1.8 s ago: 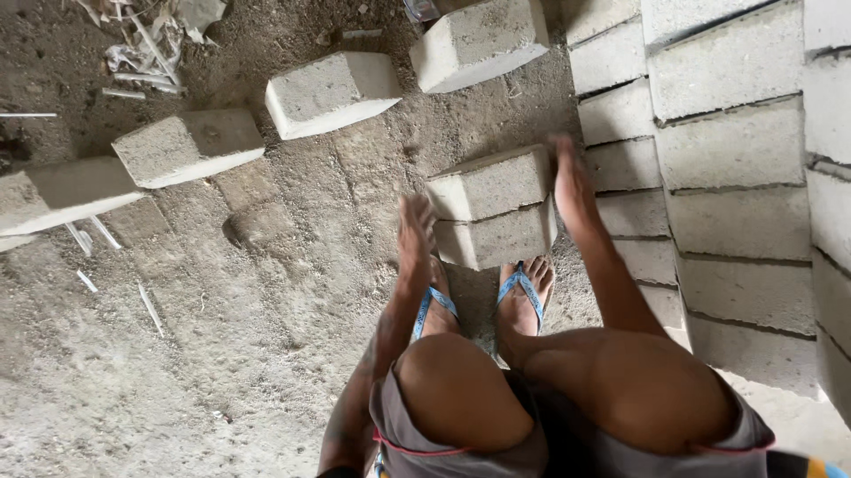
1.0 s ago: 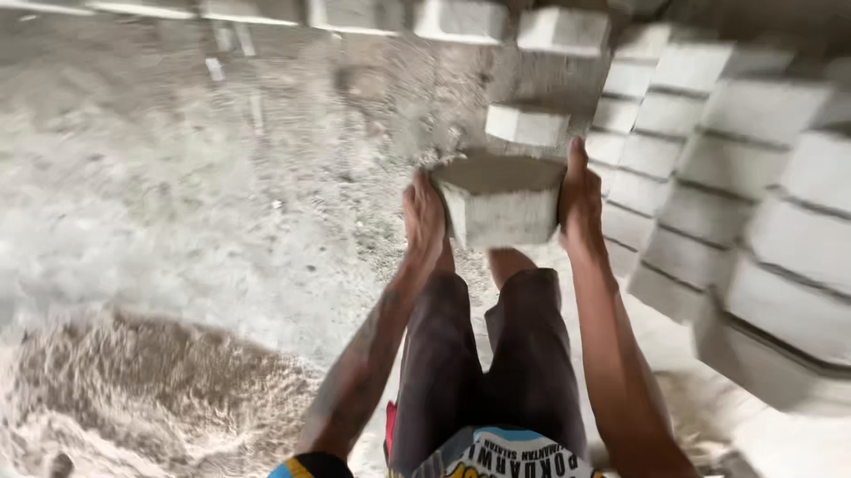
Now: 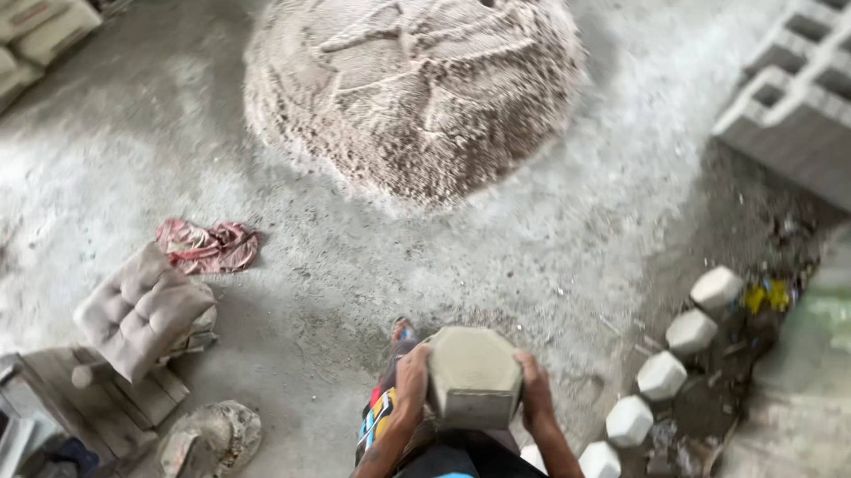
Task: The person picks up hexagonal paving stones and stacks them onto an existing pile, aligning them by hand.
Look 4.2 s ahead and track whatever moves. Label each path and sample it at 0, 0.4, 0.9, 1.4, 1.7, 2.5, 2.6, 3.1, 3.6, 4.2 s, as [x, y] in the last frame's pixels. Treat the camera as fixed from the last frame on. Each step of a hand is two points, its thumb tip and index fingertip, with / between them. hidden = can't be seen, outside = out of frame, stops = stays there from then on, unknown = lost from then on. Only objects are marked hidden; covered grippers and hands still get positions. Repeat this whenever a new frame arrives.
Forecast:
hexagonal concrete paving stone: [473, 374] [324, 295] [236, 179] [101, 36] outside outside outside outside outside outside
left hand: [430, 348]/[434, 363] [282, 290]/[279, 308] [198, 183]/[214, 191] [56, 43]/[76, 61] outside outside outside outside outside outside
right hand: [523, 351]/[507, 365] [358, 260]/[354, 282] [240, 124]/[259, 155] [114, 1]/[127, 25] outside outside outside outside outside outside

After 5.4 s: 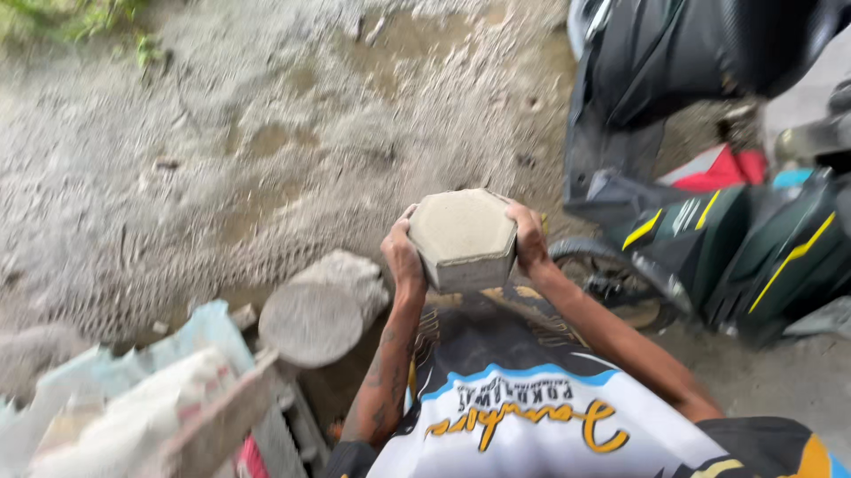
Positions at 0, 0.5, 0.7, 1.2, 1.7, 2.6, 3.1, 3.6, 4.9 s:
hexagonal concrete paving stone: [464, 236] outside outside outside outside outside outside outside outside
left hand: [410, 223]/[418, 207] outside outside outside outside outside outside outside outside
right hand: [500, 204]/[487, 197] outside outside outside outside outside outside outside outside

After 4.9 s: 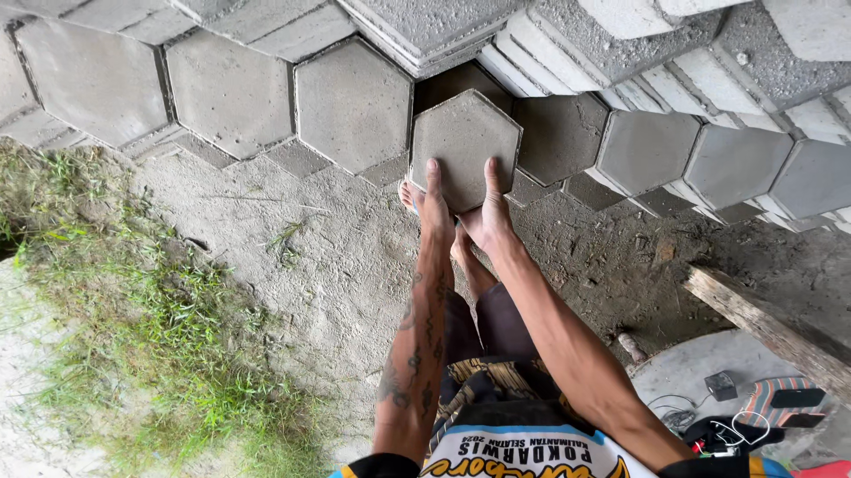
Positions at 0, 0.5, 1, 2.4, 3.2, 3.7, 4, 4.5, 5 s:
hexagonal concrete paving stone: [464, 149] [467, 119] [470, 121] [480, 172] [465, 145] [475, 115] [475, 124] stops
left hand: [444, 149]/[413, 175] [431, 129]/[413, 147] [434, 126]/[410, 149] [488, 215]/[490, 218] [448, 155]/[438, 157] [441, 134]/[433, 147] [448, 145]/[431, 147] [445, 147]/[429, 146] [438, 150]/[431, 153]
right hand: [491, 154]/[472, 163] [500, 127]/[475, 134] [504, 122]/[476, 136] [509, 199]/[496, 201] [484, 162]/[476, 163] [493, 129]/[474, 134] [497, 135]/[479, 144] [526, 126]/[484, 137] [516, 182]/[489, 174]

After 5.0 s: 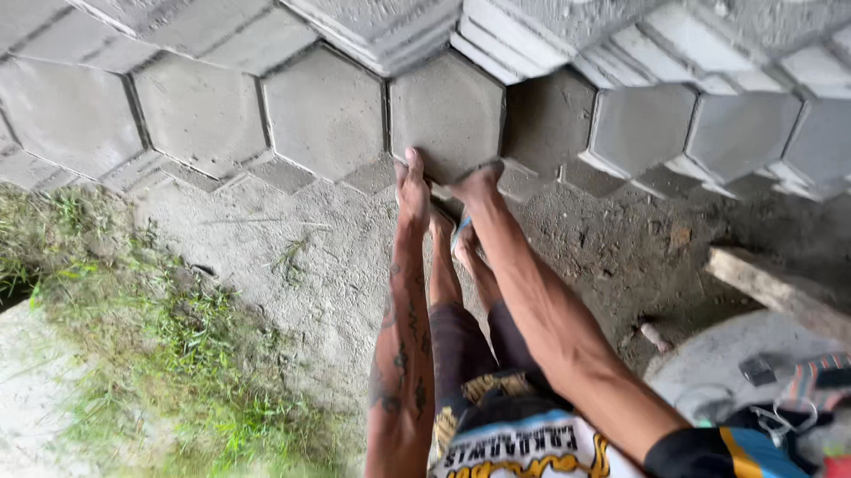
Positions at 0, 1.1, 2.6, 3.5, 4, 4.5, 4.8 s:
hexagonal concrete paving stone: [447, 116] [435, 149] hidden hidden hidden hidden hidden
left hand: [409, 145]/[407, 150] [406, 325]/[431, 335] outside outside outside outside outside
right hand: [499, 172]/[471, 167] [459, 258]/[439, 270] outside outside outside outside outside

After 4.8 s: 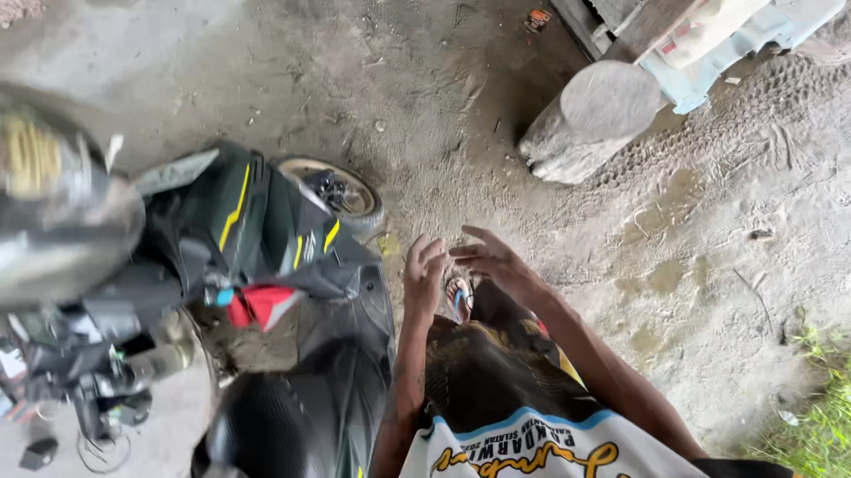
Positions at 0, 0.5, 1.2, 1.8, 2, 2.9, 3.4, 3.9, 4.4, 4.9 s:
left hand: [440, 265]/[419, 234] outside outside outside outside outside outside outside outside outside
right hand: [473, 271]/[462, 230] outside outside outside outside outside outside outside outside outside

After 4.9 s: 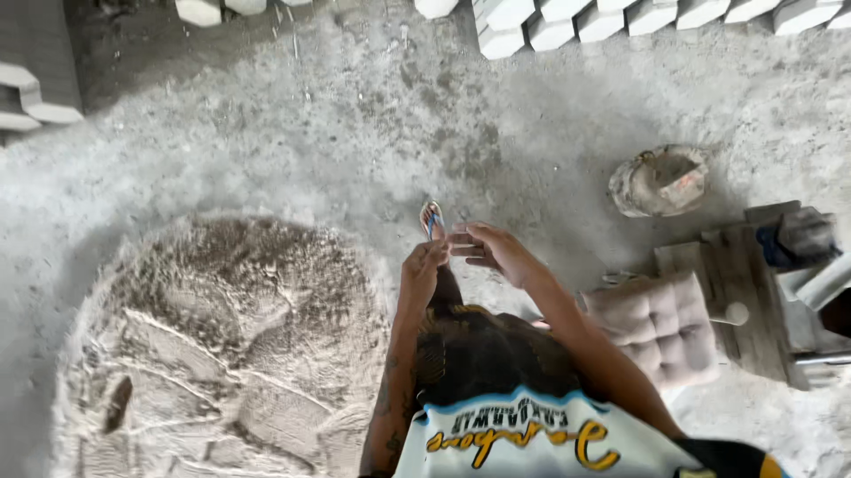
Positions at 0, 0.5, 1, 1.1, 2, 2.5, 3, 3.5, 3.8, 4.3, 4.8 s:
hexagonal concrete paving stone: [436, 5] [436, 5] [436, 5] [436, 5] [442, 14] outside outside outside outside [460, 68] [450, 251]
left hand: [441, 235]/[445, 236] outside outside outside outside/[417, 13] outside outside outside outside [490, 95]/[483, 77] [492, 296]/[480, 284]
right hand: [469, 221]/[454, 221] outside outside outside outside outside outside outside outside [410, 41]/[429, 42] [410, 277]/[428, 267]

